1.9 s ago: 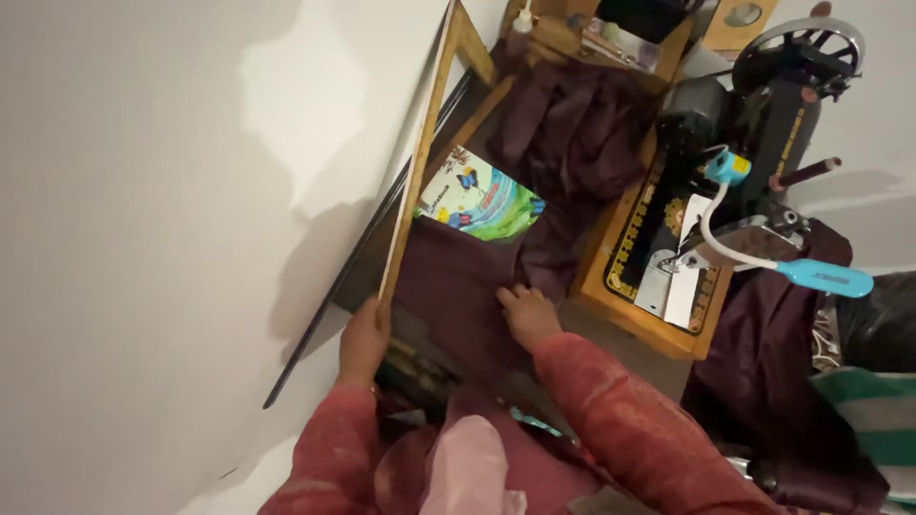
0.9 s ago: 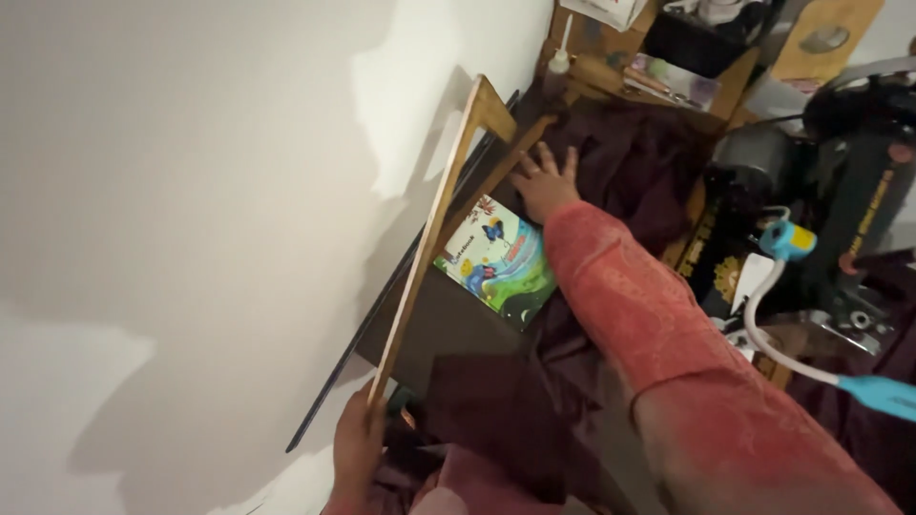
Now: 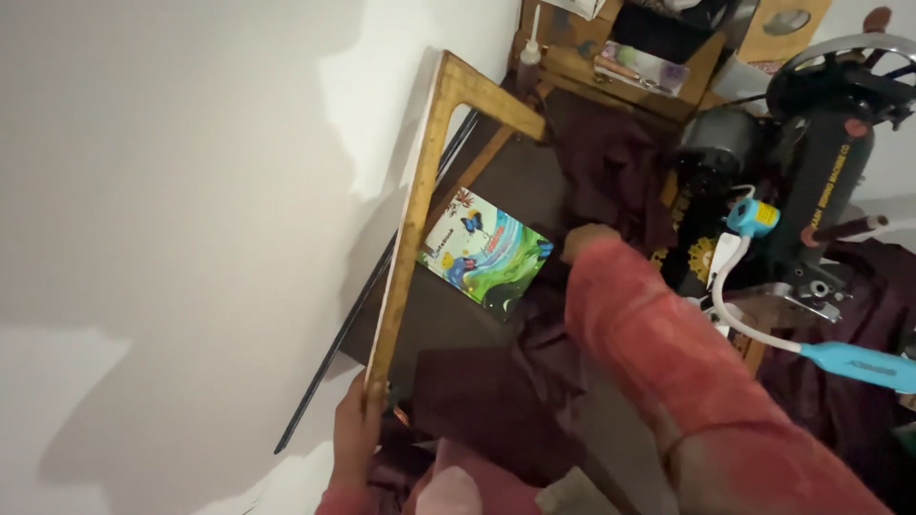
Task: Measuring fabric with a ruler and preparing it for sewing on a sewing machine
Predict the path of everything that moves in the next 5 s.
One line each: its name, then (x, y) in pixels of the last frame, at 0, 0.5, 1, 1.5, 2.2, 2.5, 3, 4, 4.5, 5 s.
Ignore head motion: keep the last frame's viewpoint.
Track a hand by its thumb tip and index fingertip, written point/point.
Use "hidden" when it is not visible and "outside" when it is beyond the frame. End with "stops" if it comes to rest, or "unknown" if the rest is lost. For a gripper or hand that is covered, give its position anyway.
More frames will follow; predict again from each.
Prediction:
L-shaped wooden ruler: (418, 207) (476, 240) (523, 274) (536, 260) (539, 256) (539, 256) (537, 254) (528, 244) (483, 233) (477, 234)
straight wooden ruler: (477, 166) (477, 166) (477, 166) (477, 166) (444, 182) (451, 197) (468, 209) (522, 234) (512, 231) (508, 235)
colorful butterfly notebook: (487, 252) (487, 252) (487, 252) (469, 253) (506, 259) stops
crumpled maroon fabric: (613, 175) (601, 193) stops
left hand: (377, 384)/(375, 370) (414, 391)/(433, 401) (420, 359)/(420, 352) (428, 269)/(407, 238) (397, 274)/(393, 262) (405, 273)/(401, 258) (413, 294)/(412, 288) (464, 317)/(467, 298) (352, 331)/(322, 308) (339, 324)/(335, 313)
right hand: (564, 233)/(573, 225) (467, 358)/(455, 332) (492, 325)/(493, 305) (502, 325)/(503, 307) (504, 319)/(504, 308) (502, 319)/(503, 305) (502, 320)/(503, 307) (488, 303)/(494, 295) (453, 282)/(460, 275) (448, 293)/(453, 285)

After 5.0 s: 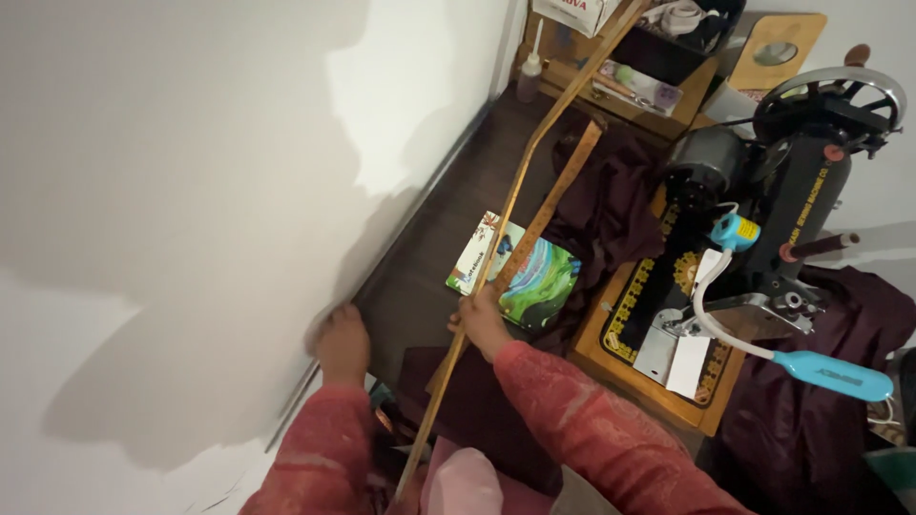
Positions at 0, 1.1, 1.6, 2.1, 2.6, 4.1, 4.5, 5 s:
L-shaped wooden ruler: (495, 243) (432, 154) (436, 143) (403, 167) (387, 399) stops
straight wooden ruler: (525, 246) (533, 252) (533, 252) (533, 252) (533, 252) (533, 252) (525, 308) (525, 310)
long black curved ruler: (382, 262) (406, 239) (410, 248) (424, 242) (407, 276) (408, 260) (401, 281) (401, 281)
left hand: (352, 321)/(348, 311) (338, 406)/(331, 391) (342, 406)/(335, 391) (353, 388)/(346, 373) (364, 354)/(360, 336) (378, 315)/(377, 322) (469, 414)/(451, 396) (473, 424)/(459, 409)
right hand: (462, 299)/(467, 292) (434, 216)/(464, 192) (437, 202)/(448, 187) (441, 196)/(448, 186) (471, 204)/(472, 187) (508, 376)/(499, 365) (514, 369)/(516, 345) (502, 382)/(505, 354)

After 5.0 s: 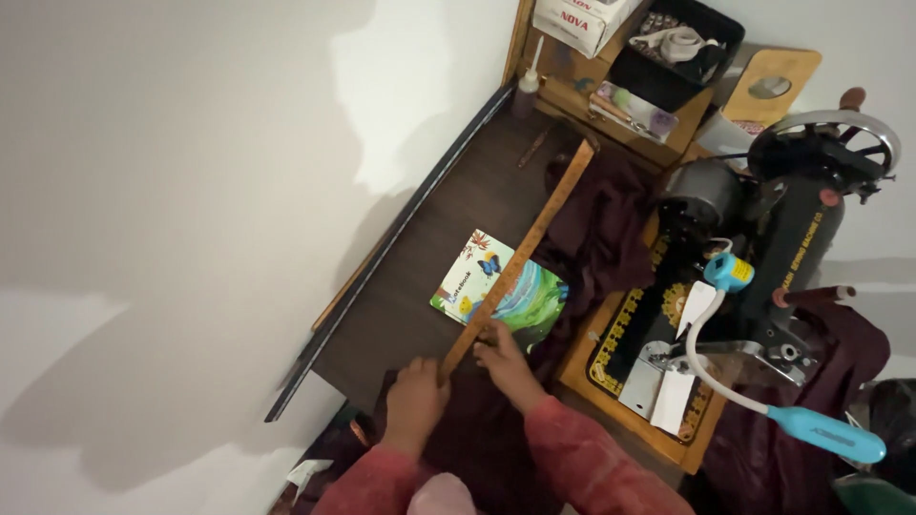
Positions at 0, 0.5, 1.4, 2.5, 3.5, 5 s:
straight wooden ruler: (504, 283) (450, 283) (440, 215) (432, 219) (441, 220) (441, 220)
colorful butterfly notebook: (499, 290) (506, 294) (501, 293) (501, 293) (499, 293) (464, 325)
left hand: (447, 383)/(434, 369) (380, 388)/(367, 367) (383, 305)/(382, 289) (387, 304)/(391, 279) (417, 300)/(417, 272) (413, 342)/(405, 336)
right hand: (477, 346)/(482, 321) (486, 354)/(489, 330) (496, 357)/(496, 334) (492, 359)/(488, 343) (503, 353)/(507, 332) (518, 342)/(520, 325)

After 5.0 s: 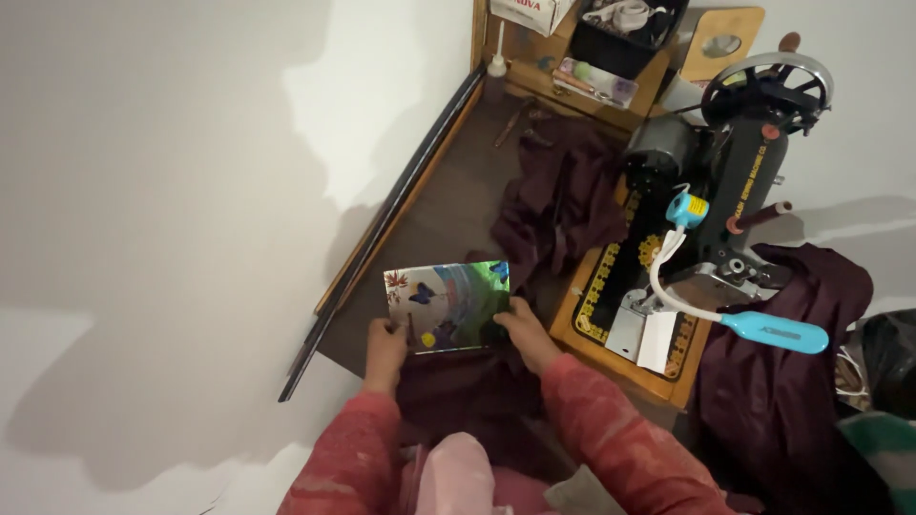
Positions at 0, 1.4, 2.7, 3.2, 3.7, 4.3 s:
colorful butterfly notebook: (448, 305) (422, 303) (476, 82) (479, 72) (484, 74) (489, 74)
left hand: (401, 326)/(393, 322) (393, 338)/(387, 319) (460, 143)/(447, 141) (464, 132)/(439, 134) (466, 133)/(438, 138) (469, 139)/(441, 144)
right hand: (497, 313)/(500, 298) (497, 312)/(521, 293) (472, 324)/(510, 275) stops

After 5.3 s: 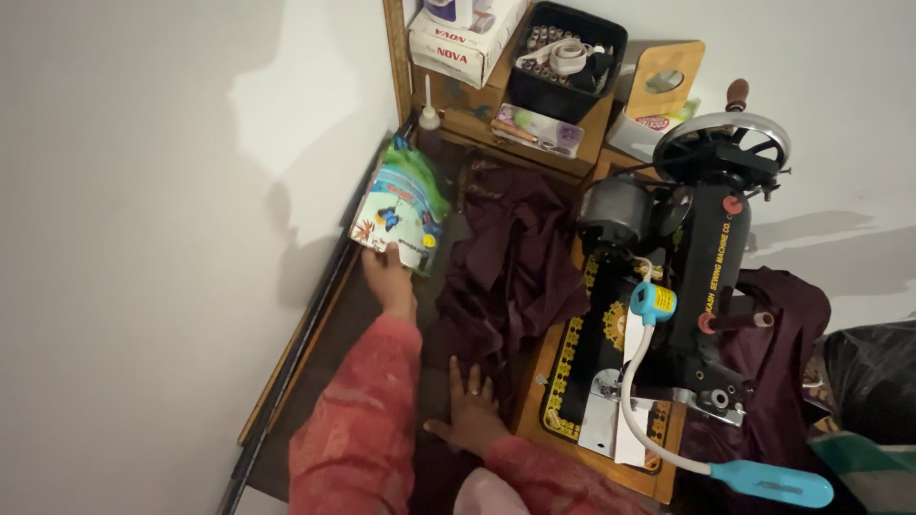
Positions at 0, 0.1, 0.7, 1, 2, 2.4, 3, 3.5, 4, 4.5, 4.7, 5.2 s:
long black curved ruler: (315, 315) (315, 315) (315, 315) (315, 315) (315, 315) (315, 315) (315, 315) (330, 341) (330, 336) (328, 327) (327, 327) (315, 326)
colorful butterfly notebook: (402, 207) (406, 212) (419, 213) stops
brown patterned lace trim: (475, 177) (475, 177) (475, 177) (475, 177) (493, 154) (466, 156) (392, 337) (368, 378) stops
left hand: (393, 245)/(381, 235) (394, 249)/(383, 240) (403, 243)/(401, 242) (406, 245)/(405, 253) (483, 166)/(487, 152) (448, 156)/(447, 154) (388, 361)/(389, 353) (263, 488)/(244, 476) outside outside outside outside
right hand: (425, 428)/(455, 356) (426, 428)/(455, 356) (424, 429)/(456, 357) (427, 430)/(457, 358) (426, 428)/(452, 362) (425, 435)/(455, 364) (422, 445)/(446, 371) (420, 454)/(448, 380) (338, 401)/(355, 353) (287, 381)/(301, 337) (288, 383)/(300, 337) (317, 397)/(319, 357)

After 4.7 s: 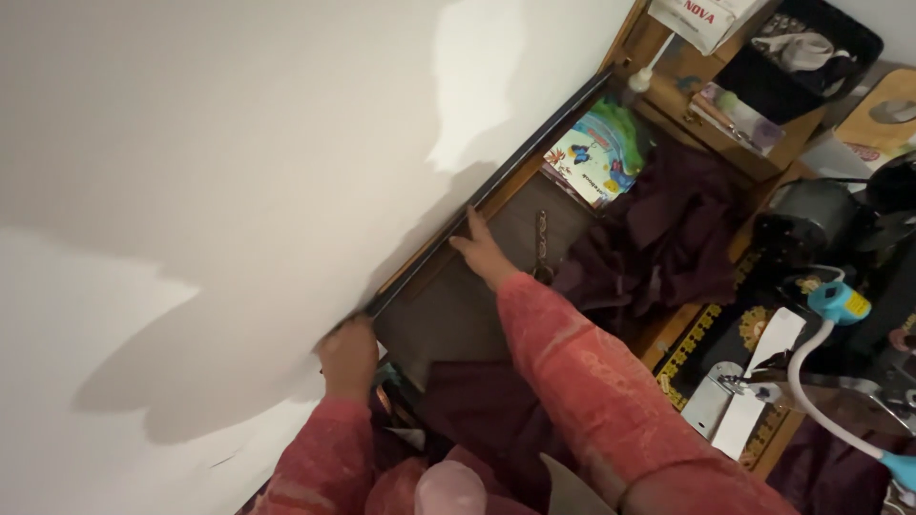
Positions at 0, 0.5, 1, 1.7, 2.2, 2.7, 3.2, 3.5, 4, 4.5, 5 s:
brown patterned lace trim: (542, 249) (542, 249) (542, 249) (542, 249) (550, 286) (660, 305) (693, 424) (749, 486) outside outside outside
left hand: (365, 324)/(363, 331) (354, 331)/(350, 324) (441, 323)/(427, 324) (464, 335)/(449, 318) (471, 341)/(456, 329) outside unknown
right hand: (451, 238)/(470, 205) (473, 260)/(485, 227) (565, 223)/(572, 198) (580, 199)/(609, 174) (542, 256)/(547, 253) (632, 289)/(621, 287) (670, 376)/(656, 368) (699, 430)/(687, 420) outside outside outside/(773, 501)

